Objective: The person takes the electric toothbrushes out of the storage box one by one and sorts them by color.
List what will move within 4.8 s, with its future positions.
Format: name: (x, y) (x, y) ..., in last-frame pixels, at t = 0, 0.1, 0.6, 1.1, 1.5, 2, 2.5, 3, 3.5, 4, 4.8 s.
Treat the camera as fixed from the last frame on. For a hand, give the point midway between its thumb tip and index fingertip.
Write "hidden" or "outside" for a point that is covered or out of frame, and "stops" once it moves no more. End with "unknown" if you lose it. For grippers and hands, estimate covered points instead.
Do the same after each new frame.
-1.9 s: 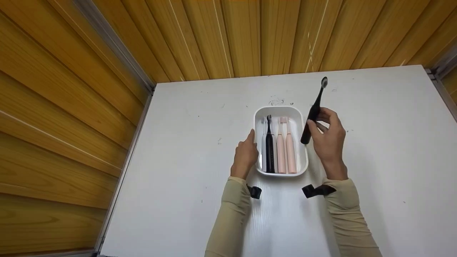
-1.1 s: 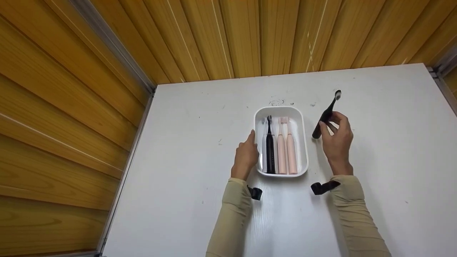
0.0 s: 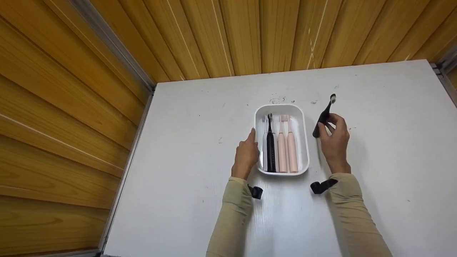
black electric toothbrush with metallic ring: (271, 144) (271, 144) (271, 144) (271, 144) (271, 144) (271, 144) (271, 144) (268, 144) (267, 140) (276, 128) (304, 122)
right hand: (328, 121) (328, 121) (329, 122) (333, 126) (311, 130) (283, 139) (275, 147) (272, 150) (271, 143) (280, 134) (308, 130)

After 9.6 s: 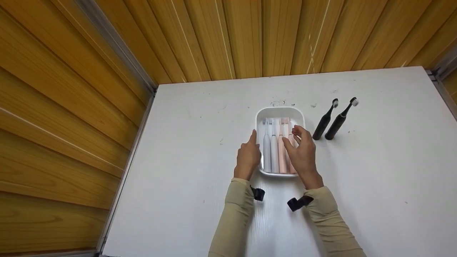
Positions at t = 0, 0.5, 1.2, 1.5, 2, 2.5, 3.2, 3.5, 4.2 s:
right hand: (293, 135) (283, 138) (272, 143) (270, 144) (269, 142) (272, 139) (271, 144) (269, 141) (270, 139)

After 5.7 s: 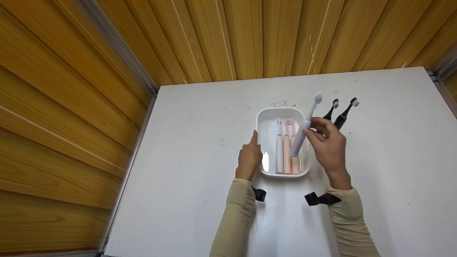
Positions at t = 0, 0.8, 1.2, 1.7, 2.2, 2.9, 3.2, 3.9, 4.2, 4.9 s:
white electric toothbrush: (304, 128) (327, 137) (324, 141) (324, 144) stops
white electric toothbrush: (279, 147) (279, 147) (279, 147) (279, 147) (279, 147) (279, 147) (279, 147) (279, 147) (279, 147) (266, 146)
right hand: (311, 127) (335, 138) (331, 143) (330, 148) (330, 149) (339, 155) (328, 160) (293, 151) (285, 153) (272, 159)

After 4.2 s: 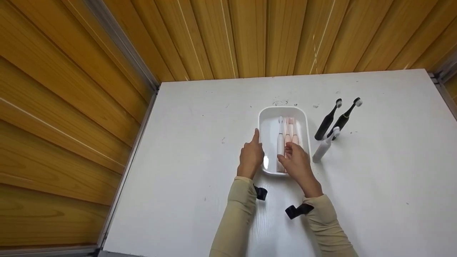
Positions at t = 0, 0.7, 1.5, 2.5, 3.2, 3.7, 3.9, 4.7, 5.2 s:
white electric toothbrush: (281, 146) (270, 144) (265, 141) (269, 137) (277, 138) (289, 147) (299, 151) (343, 161) (351, 146)
right hand: (287, 151) (274, 157) (272, 146) (273, 143) (281, 146) (293, 157) (302, 160) (344, 169) (353, 153)

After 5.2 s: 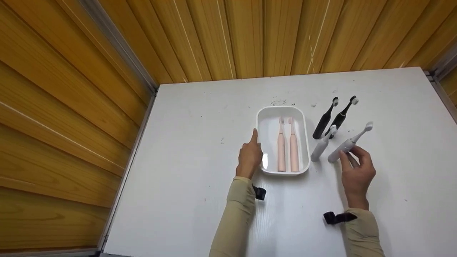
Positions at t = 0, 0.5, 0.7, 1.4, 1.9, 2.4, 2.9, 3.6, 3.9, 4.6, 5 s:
pink electric toothbrush: (281, 146) (281, 146) (281, 146) (281, 146) (281, 146) (281, 146) (281, 146) (281, 146) (276, 145) (266, 143) (261, 143)
right hand: (350, 151) (346, 148) (346, 148) (350, 153) (354, 156) (325, 161) (291, 151) (286, 149) (284, 148) (277, 147) (273, 146)

